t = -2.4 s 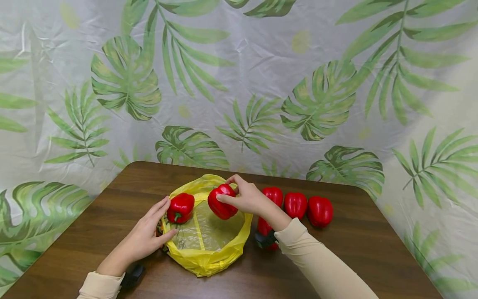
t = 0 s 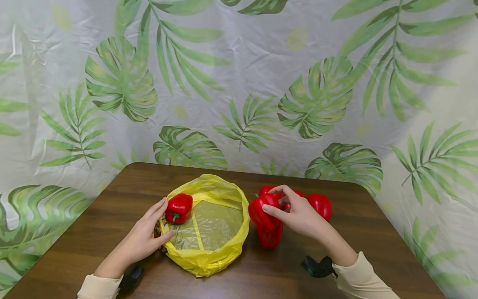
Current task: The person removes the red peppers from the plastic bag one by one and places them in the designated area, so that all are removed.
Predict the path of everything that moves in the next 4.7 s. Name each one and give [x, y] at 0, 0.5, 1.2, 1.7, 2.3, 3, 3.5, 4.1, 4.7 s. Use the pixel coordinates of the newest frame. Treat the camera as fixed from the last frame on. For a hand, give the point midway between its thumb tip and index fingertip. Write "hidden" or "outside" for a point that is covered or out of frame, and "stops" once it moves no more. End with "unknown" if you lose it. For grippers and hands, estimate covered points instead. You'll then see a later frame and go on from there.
red bell pepper: [265, 213] [275, 214] [287, 214] [293, 217] [299, 222] [301, 227] [300, 232] stops
right hand: [269, 200] [279, 201] [292, 201] [297, 205] [303, 209] [304, 215] [303, 218] stops

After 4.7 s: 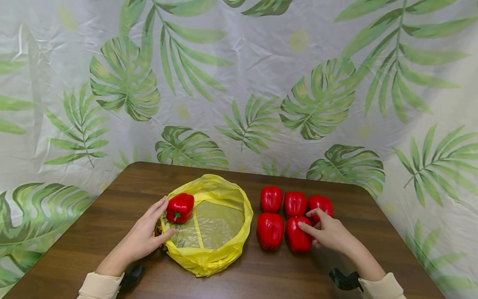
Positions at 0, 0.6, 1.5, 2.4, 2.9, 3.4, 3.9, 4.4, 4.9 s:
right hand: [305, 220] [307, 209] [283, 194] [246, 188] [227, 194] [210, 196] [197, 199] [193, 202] [189, 204]

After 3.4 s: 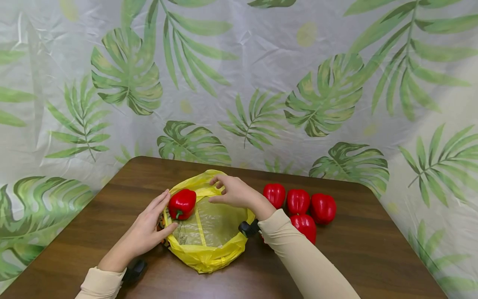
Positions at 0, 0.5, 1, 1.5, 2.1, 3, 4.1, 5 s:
red bell pepper: [182, 204] [182, 204] [182, 204] [182, 204] [182, 206] [184, 210] [187, 213] [197, 213]
right hand: [213, 192] [200, 196] [195, 198] [191, 201] [189, 202] [188, 205] [190, 207] [195, 202]

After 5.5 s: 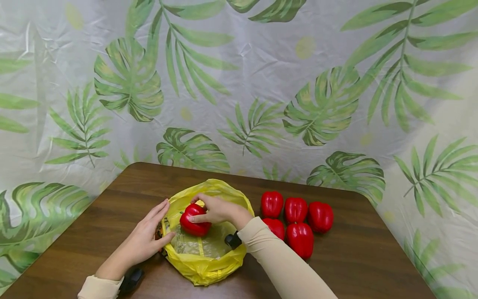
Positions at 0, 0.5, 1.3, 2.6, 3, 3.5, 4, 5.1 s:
red bell pepper: [196, 220] [196, 220] [204, 216] [236, 203] [252, 201] [269, 204] [291, 212] [327, 229]
right hand: [195, 211] [196, 212] [205, 207] [237, 193] [256, 191] [273, 194] [295, 201] [331, 218]

